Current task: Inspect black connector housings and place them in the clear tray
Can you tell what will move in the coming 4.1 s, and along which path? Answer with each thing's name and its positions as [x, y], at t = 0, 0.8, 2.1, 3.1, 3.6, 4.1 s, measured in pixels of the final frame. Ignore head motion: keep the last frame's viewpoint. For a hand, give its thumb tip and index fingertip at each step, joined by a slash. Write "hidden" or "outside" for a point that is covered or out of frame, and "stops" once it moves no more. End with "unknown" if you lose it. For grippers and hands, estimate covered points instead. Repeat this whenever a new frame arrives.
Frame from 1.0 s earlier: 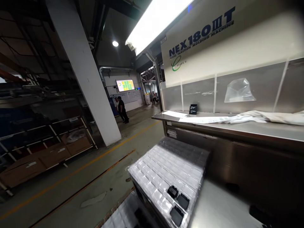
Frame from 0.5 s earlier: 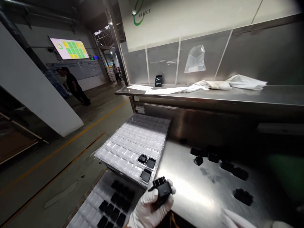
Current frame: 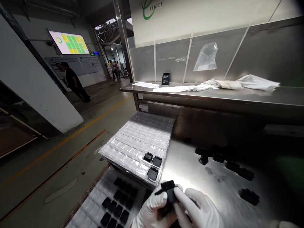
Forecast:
black connector housing: hidden outside [173, 217] [153, 206] [138, 210] [130, 203]
black connector housing: [168, 192] [190, 218] [176, 202] [162, 204] [144, 201] [153, 189]
left hand: [165, 193]/[174, 186] outside/[178, 203] [181, 212]/[166, 193] [165, 202]/[163, 204] [152, 204]/[145, 200] [141, 194]/[140, 199]

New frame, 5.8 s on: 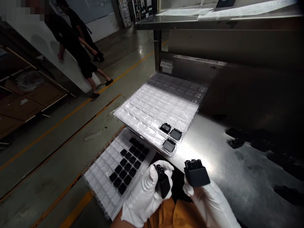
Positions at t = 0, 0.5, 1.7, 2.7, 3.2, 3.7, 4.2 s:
black connector housing: [162, 181] [168, 167] [151, 155] [147, 137] [160, 136] stops
black connector housing: [197, 174] [198, 169] [194, 170] [186, 162] [202, 168] [199, 161] [204, 162]
left hand: [155, 164]/[171, 169] [159, 153]/[174, 156] [161, 151]/[158, 146] [150, 130]/[153, 134] [168, 133]/[159, 136] [163, 129]/[159, 130] [163, 133]/[164, 134]
right hand: [195, 174]/[187, 175] [196, 169]/[192, 176] [192, 168]/[187, 174] [185, 160]/[178, 168] [203, 166]/[192, 171] [200, 159]/[192, 164] [205, 158]/[197, 166]

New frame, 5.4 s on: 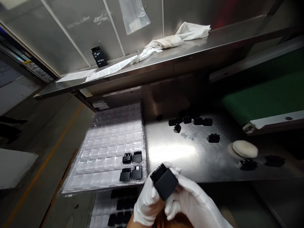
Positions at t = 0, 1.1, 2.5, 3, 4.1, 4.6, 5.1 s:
black connector housing: [164, 182] [172, 189] [177, 195] [174, 195] [179, 189] [180, 179] [199, 173]
right hand: [174, 174]/[158, 175] [165, 182]/[167, 183] [186, 179]/[172, 184] [178, 195]/[170, 189] [184, 174]/[183, 177] [190, 183]/[184, 179] [223, 189]/[223, 180]

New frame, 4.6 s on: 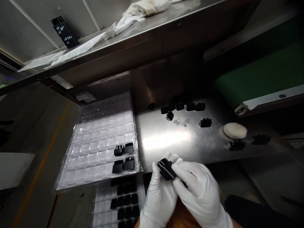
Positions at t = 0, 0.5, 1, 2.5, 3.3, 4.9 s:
black connector housing: [167, 169] [185, 163] [212, 155] outside hidden hidden
left hand: [154, 162]/[168, 154] [166, 148]/[191, 145] unknown
right hand: [177, 172]/[171, 170] [209, 176]/[209, 169] [231, 151]/[221, 143] outside unknown

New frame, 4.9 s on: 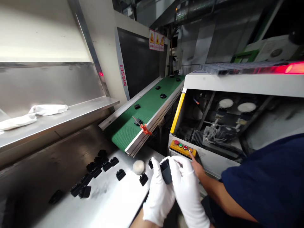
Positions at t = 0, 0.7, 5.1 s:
black connector housing: [167, 171] [159, 170] [161, 149]
left hand: [157, 158]/[165, 161] [152, 162]/[158, 158] unknown
right hand: [170, 163]/[170, 161] [163, 164]/[163, 160] [171, 155]/[157, 156]

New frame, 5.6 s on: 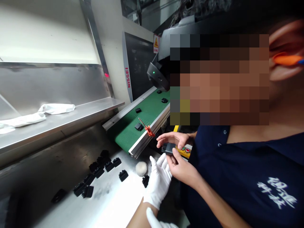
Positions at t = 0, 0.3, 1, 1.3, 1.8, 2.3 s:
right hand: [176, 155]/[170, 149] [173, 159]/[166, 153] [173, 155]/[168, 150] [174, 154]/[169, 151] [174, 156]/[170, 153] [170, 158]/[167, 154]

